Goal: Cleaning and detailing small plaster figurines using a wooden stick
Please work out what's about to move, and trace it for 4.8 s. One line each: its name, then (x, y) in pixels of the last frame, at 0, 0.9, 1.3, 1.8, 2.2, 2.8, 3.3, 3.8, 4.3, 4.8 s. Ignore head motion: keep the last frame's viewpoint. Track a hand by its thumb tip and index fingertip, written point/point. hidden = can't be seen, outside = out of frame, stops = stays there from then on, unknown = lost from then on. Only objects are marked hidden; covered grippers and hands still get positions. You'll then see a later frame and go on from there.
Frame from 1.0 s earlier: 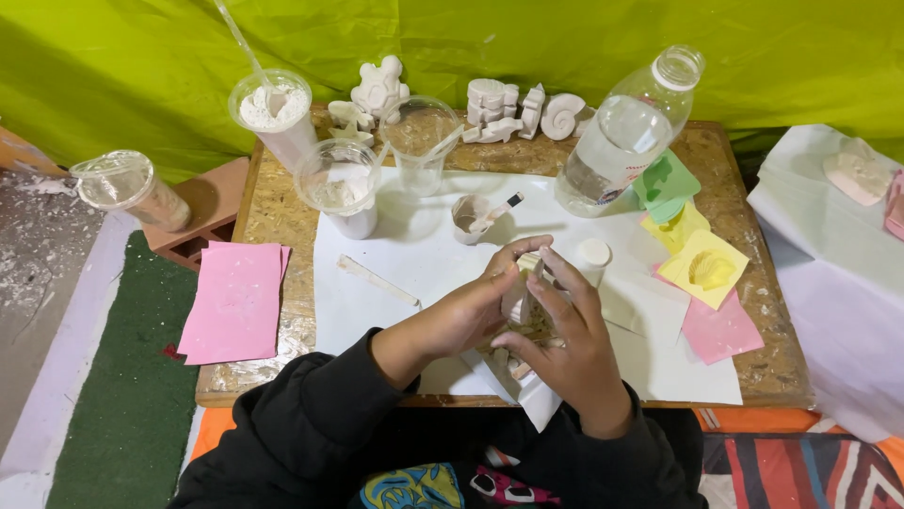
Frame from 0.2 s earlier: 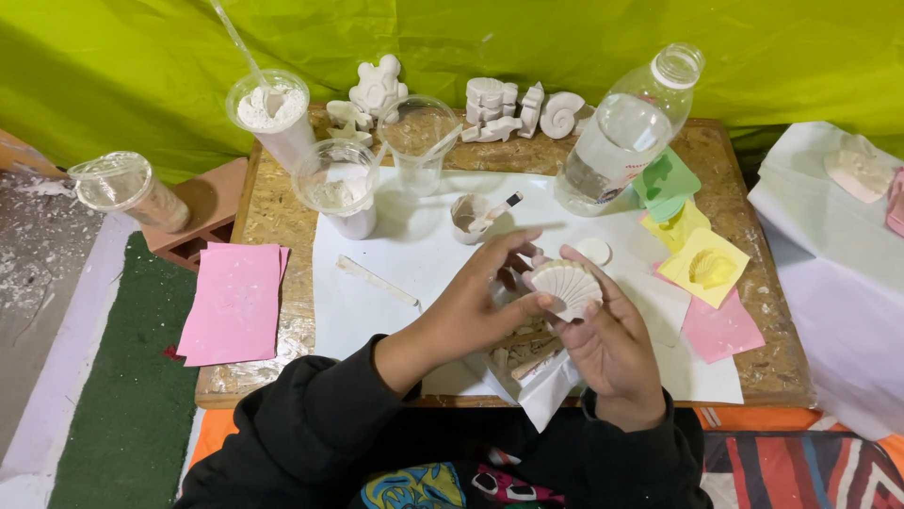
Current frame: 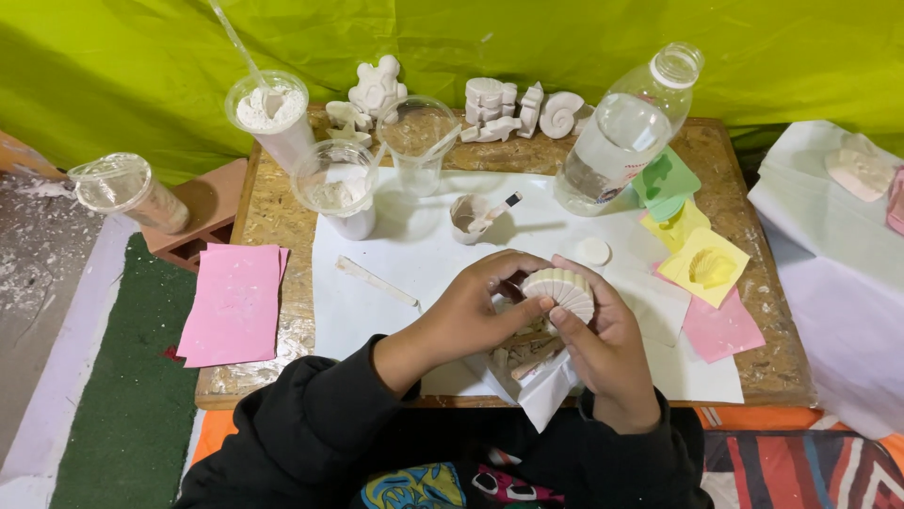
white plaster scallop shell: (559, 293) (550, 280) (548, 272) (547, 267) (548, 269) (545, 264) (537, 252) (562, 194) (570, 106) (590, 110)
clear plastic water bottle: (626, 133) (626, 133) (626, 133) (628, 128) (655, 124) (687, 120) stops
left hand: (548, 300)/(553, 273) (543, 289)/(545, 264) (541, 281)/(540, 255) (544, 273)/(540, 247) (541, 275)/(539, 250) (541, 269)/(539, 247) (527, 264)/(523, 238) (519, 258)/(511, 214) (543, 292)/(556, 288) (549, 304)/(560, 304)
right hand: (555, 310)/(558, 262) (556, 304)/(576, 263) (641, 215)/(690, 176) (580, 157)/(680, 110) (613, 146)/(710, 103) (641, 139)/(747, 99) (615, 196)/(632, 152) (570, 210)/(584, 172) (588, 93)/(600, 99) (594, 116)/(616, 103)

